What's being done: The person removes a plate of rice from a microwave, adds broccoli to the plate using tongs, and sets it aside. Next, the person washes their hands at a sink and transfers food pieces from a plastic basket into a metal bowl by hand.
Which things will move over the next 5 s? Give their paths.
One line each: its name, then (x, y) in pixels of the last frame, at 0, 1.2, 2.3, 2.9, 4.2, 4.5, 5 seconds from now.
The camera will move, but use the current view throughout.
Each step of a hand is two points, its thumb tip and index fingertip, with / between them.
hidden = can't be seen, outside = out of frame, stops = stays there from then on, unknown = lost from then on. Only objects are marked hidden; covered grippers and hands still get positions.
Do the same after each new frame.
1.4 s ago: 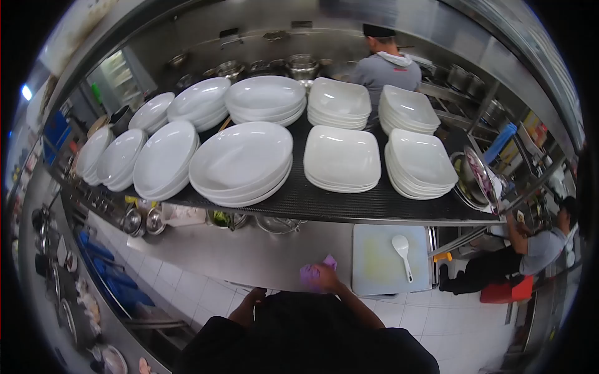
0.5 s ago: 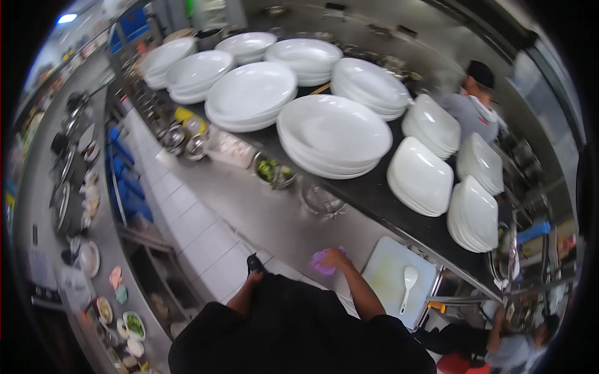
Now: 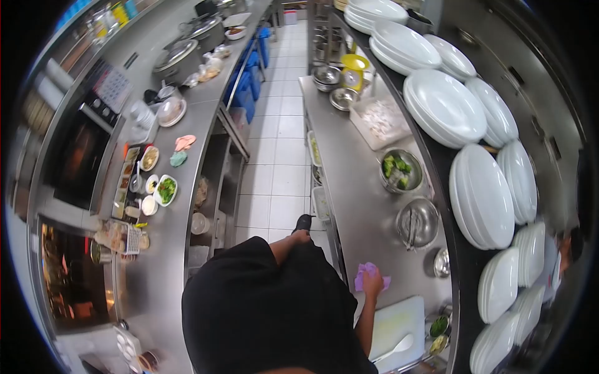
left hand: (309, 237)/(308, 236) (244, 209)/(246, 211) (247, 184)/(251, 190) (239, 164)/(241, 167) (101, 116)/(104, 111) (105, 96)/(110, 96) (87, 100)/(81, 111)
right hand: (365, 271)/(375, 268) (323, 182)/(335, 164) (304, 124)/(307, 118) (303, 107)/(306, 93) (301, 104)/(304, 93) (269, 92)/(268, 91) (156, 103)/(153, 104)

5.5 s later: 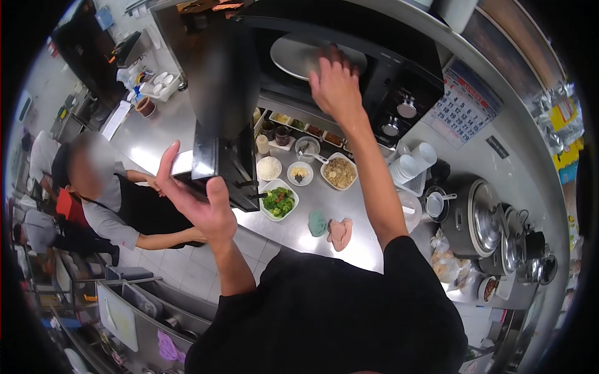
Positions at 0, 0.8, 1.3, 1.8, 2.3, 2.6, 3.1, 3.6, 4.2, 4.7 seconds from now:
black microwave door: (225, 122) (238, 109) (243, 110) (244, 107) (249, 106) (256, 110) (244, 106) (205, 131) (291, 101) (270, 103)
white plate of rice: (316, 58) (316, 58) (316, 58) (316, 58) (316, 58) (312, 56) (301, 55) (288, 131) (395, 249) (422, 265)
left hand: (217, 175)/(172, 148) (239, 175)/(186, 144) (246, 174)/(191, 146) (246, 173)/(186, 146) (249, 176)/(187, 148) (242, 185)/(182, 150) (213, 180)/(165, 148) (155, 188)/(152, 154) (341, 145)/(335, 125) (405, 153)/(396, 130)
right hand: (314, 73)/(325, 54) (307, 72)/(318, 55) (307, 72)/(317, 56) (308, 71)/(318, 54) (329, 80)/(326, 90) (329, 77)/(324, 83) (325, 79)/(317, 80) (334, 171)/(322, 169) (415, 284)/(409, 272) (434, 294)/(427, 284)

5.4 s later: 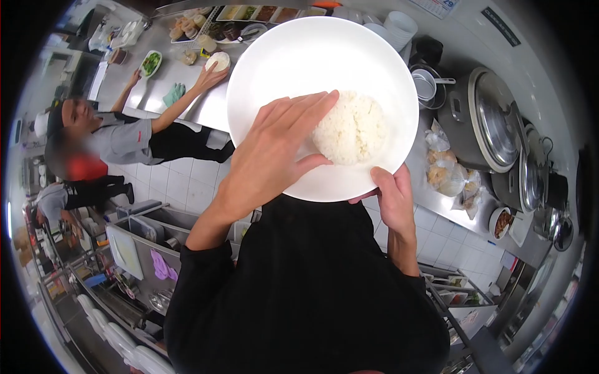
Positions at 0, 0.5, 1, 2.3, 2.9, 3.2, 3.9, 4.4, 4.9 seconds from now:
purple cloth: (163, 266) (163, 266) (163, 266) (163, 266) (163, 266) (163, 266) (163, 266) (157, 281) (147, 303)
white plate of rice: (323, 108) (188, 150) (123, 237) (132, 288) (150, 299) (155, 302) (179, 307) (209, 308) (217, 295)
left hand: (321, 160)/(336, 97) (211, 191)/(173, 142) (130, 251)/(104, 238) (145, 308)/(143, 298) (163, 318)/(161, 308) (168, 321)/(166, 311) (195, 321)/(194, 314) (225, 312)/(225, 307) (232, 298)/(231, 295)
right hand: (377, 168)/(366, 149) (251, 162)/(243, 155) (136, 223)/(137, 222) (119, 284)/(105, 283) (143, 298)/(132, 298) (141, 304)/(131, 302) (147, 301)/(146, 300) (157, 286)/(158, 289) (187, 320)/(186, 326)

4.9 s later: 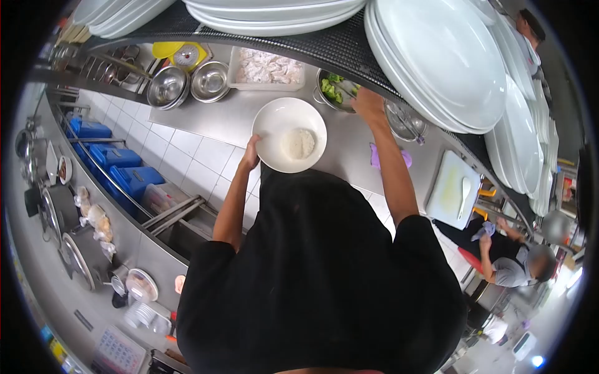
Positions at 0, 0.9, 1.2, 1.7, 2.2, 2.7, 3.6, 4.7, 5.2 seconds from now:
metal tongs: (347, 91) (324, 102) (305, 119) (346, 100) (325, 111) (308, 120) (348, 88) (355, 100) (339, 102)
broccoli floret: hidden (303, 90) (291, 113) stops
broccoli floret: hidden hidden hidden hidden (308, 107) (297, 117) stops
left hand: (260, 136)/(268, 134) (263, 122)/(258, 127) (256, 121)/(254, 125) (244, 123)/(243, 122) stops
right hand: (352, 99)/(360, 86) (331, 113)/(338, 110) (310, 128)/(317, 124) (349, 111)/(356, 109) (338, 123)/(342, 119) (324, 125)/(325, 121) (349, 95)/(351, 98) (359, 105)/(366, 115) (342, 107)/(351, 107)

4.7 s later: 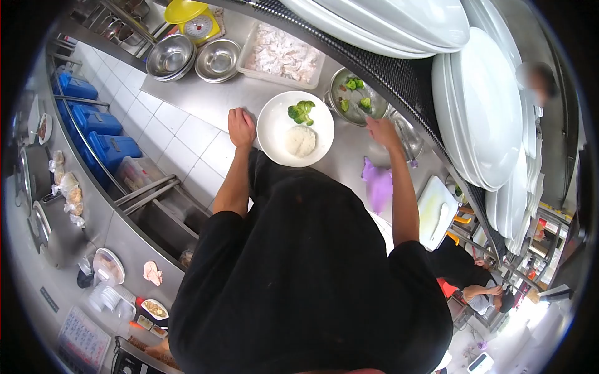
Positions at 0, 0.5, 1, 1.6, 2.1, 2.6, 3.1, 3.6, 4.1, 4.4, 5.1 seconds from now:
metal tongs: (361, 112) (350, 113) (335, 115) (382, 107) (372, 108) (323, 122) (322, 120) (365, 97) (365, 94) (337, 112) (363, 98)
right hand: (368, 120)/(371, 130) (357, 121)/(364, 122) (341, 130)/(349, 128) (386, 115)/(392, 115) (380, 121)/(386, 117) (335, 134)/(342, 132) (335, 131)/(341, 127) (371, 102)/(380, 101) (368, 100)/(375, 99) (347, 124)/(352, 116) (368, 106)/(376, 104)

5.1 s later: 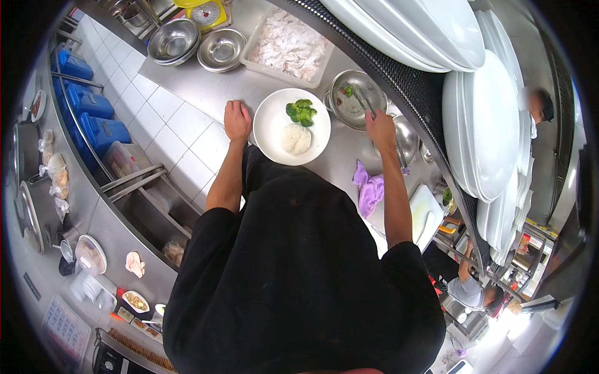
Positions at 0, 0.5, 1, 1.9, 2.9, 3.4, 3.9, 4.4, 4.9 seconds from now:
white plate of rice: (292, 126) (292, 126) (292, 126) (294, 129) (359, 187) (375, 189) (402, 202) stops
metal tongs: (364, 102) (322, 118) (327, 117) hidden hidden hidden hidden hidden hidden
left hand: (244, 106)/(242, 104) (244, 105)/(242, 104) (244, 108)/(242, 105) (267, 136)/(266, 123) (342, 200)/(340, 189) (360, 192)/(363, 178) (386, 207)/(393, 197) (387, 215)/(398, 196) (390, 213)/(396, 193)
right hand: (368, 111)/(375, 109) (332, 132)/(340, 131) (331, 128)/(342, 126) (376, 158)/(386, 156) (426, 177)/(428, 176) (426, 169)/(426, 169) (436, 201)/(431, 199) (412, 232)/(405, 229) (394, 223)/(399, 212)

